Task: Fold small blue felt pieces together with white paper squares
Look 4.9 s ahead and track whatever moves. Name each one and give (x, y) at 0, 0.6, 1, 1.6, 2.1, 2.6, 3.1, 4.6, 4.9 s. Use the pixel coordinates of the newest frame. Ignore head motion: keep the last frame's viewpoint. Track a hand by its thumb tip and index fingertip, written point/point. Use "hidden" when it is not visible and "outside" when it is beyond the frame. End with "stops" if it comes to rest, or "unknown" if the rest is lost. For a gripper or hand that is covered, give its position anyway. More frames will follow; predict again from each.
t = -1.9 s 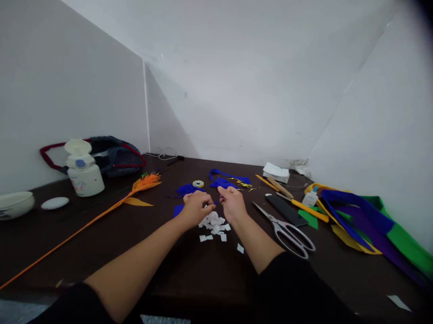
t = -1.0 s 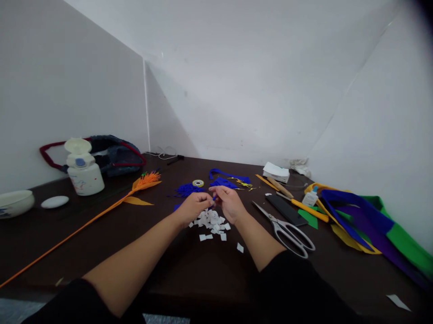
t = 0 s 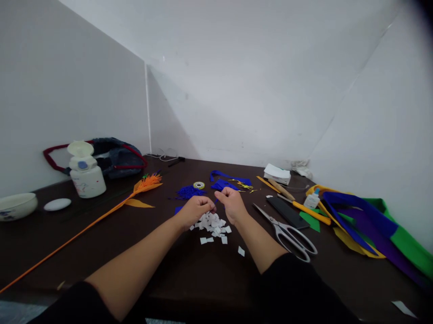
right hand: (216, 192)/(223, 199) (215, 192)/(222, 200) (216, 192)/(215, 196) (217, 192)/(218, 194) (216, 194)/(224, 199) (217, 194)/(222, 200) (218, 191)/(224, 199) (217, 191)/(225, 201) (220, 189)/(216, 192)

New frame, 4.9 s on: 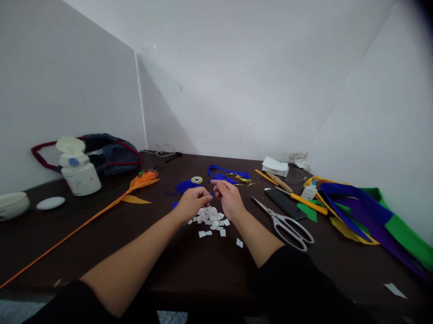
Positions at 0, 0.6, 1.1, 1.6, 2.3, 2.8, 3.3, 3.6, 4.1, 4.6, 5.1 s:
right hand: (217, 184)/(213, 187) (211, 187)/(219, 195) (212, 185)/(216, 194) (213, 188)/(215, 194) (213, 186)/(220, 198) (213, 190)/(213, 194) (219, 184)/(227, 193) (218, 184)/(226, 193) (218, 184)/(214, 190) (213, 187)/(222, 196) (215, 186)/(223, 195)

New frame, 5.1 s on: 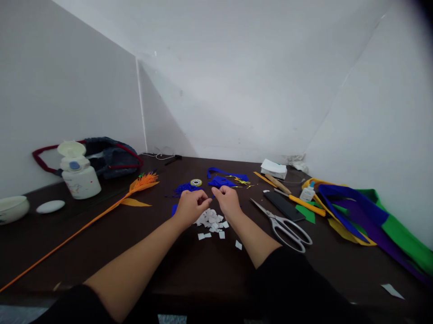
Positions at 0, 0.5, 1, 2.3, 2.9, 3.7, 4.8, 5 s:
left hand: (210, 200)/(207, 203) (210, 200)/(208, 205) (212, 202)/(208, 204) (209, 200)/(207, 204) (208, 199)/(206, 203) (207, 197)/(206, 200) (192, 195)/(192, 198) (186, 191)/(186, 193)
right hand: (214, 189)/(222, 197) (212, 190)/(219, 199) (213, 190)/(219, 198) (214, 189)/(219, 199) (213, 191)/(217, 198) (213, 191)/(215, 198) (222, 193)/(223, 196) (223, 194)/(224, 196)

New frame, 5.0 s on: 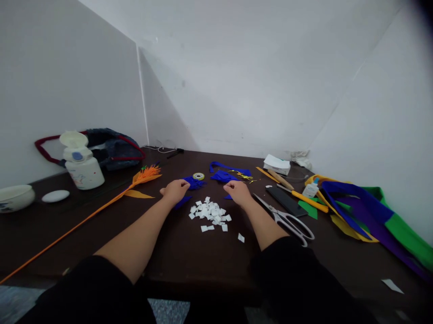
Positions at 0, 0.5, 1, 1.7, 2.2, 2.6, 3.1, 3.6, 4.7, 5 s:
small blue felt piece: (228, 197) (228, 197) (228, 197) (229, 197) (213, 191) (214, 195) (214, 188) (212, 189) stops
blue felt square: (182, 202) (182, 202) (182, 202) (182, 202) (182, 202) hidden hidden hidden hidden (211, 191)
left hand: (189, 184)/(189, 186) (182, 191)/(182, 192) (184, 191)/(191, 189) (189, 188)/(191, 188) (211, 192)/(210, 191) (209, 189)/(208, 193) (211, 190)/(209, 186) (209, 188)/(212, 187) (203, 189)/(205, 189) (212, 189)/(212, 186)
right hand: (226, 187)/(226, 190) (230, 193)/(228, 193) (231, 195)/(229, 194) (233, 197)/(232, 195) (217, 192)/(216, 191) (216, 185)/(211, 185) (216, 188)/(218, 187) (217, 188)/(216, 188) (226, 182)/(227, 183) (216, 188)/(216, 189)

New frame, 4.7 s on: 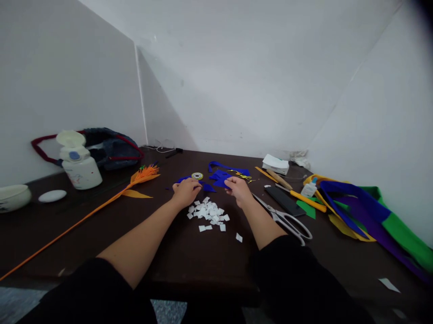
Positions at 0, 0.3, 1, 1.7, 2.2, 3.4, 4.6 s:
blue felt square: hidden (210, 192) (207, 188) (210, 187) (212, 191) (190, 186) (195, 184)
left hand: (201, 188)/(203, 189) (210, 189)/(210, 185) (206, 185)/(206, 184) (202, 187)/(206, 188) (202, 185)/(203, 184) (194, 179)/(189, 181) (199, 182)/(193, 184)
right hand: (225, 181)/(226, 183) (214, 188)/(215, 189) (212, 188)/(211, 183) (216, 189)/(214, 187) (223, 185)/(216, 183) (222, 203)/(219, 202) (218, 195)/(214, 196)

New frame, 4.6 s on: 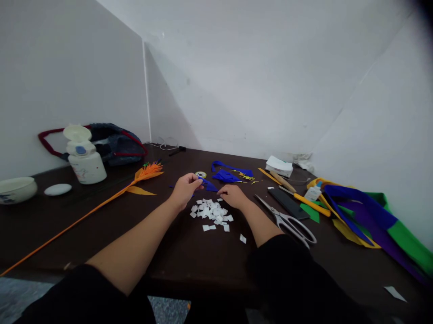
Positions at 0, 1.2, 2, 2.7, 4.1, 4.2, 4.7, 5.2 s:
small white paper square: hidden hidden (217, 198) (213, 192) stops
right hand: (222, 195)/(217, 196) (227, 201)/(224, 200) (220, 199)/(216, 198) (216, 192)/(215, 190) (216, 189)/(210, 187) (213, 191)/(209, 187) (218, 189)/(212, 188) (215, 190)/(213, 189)

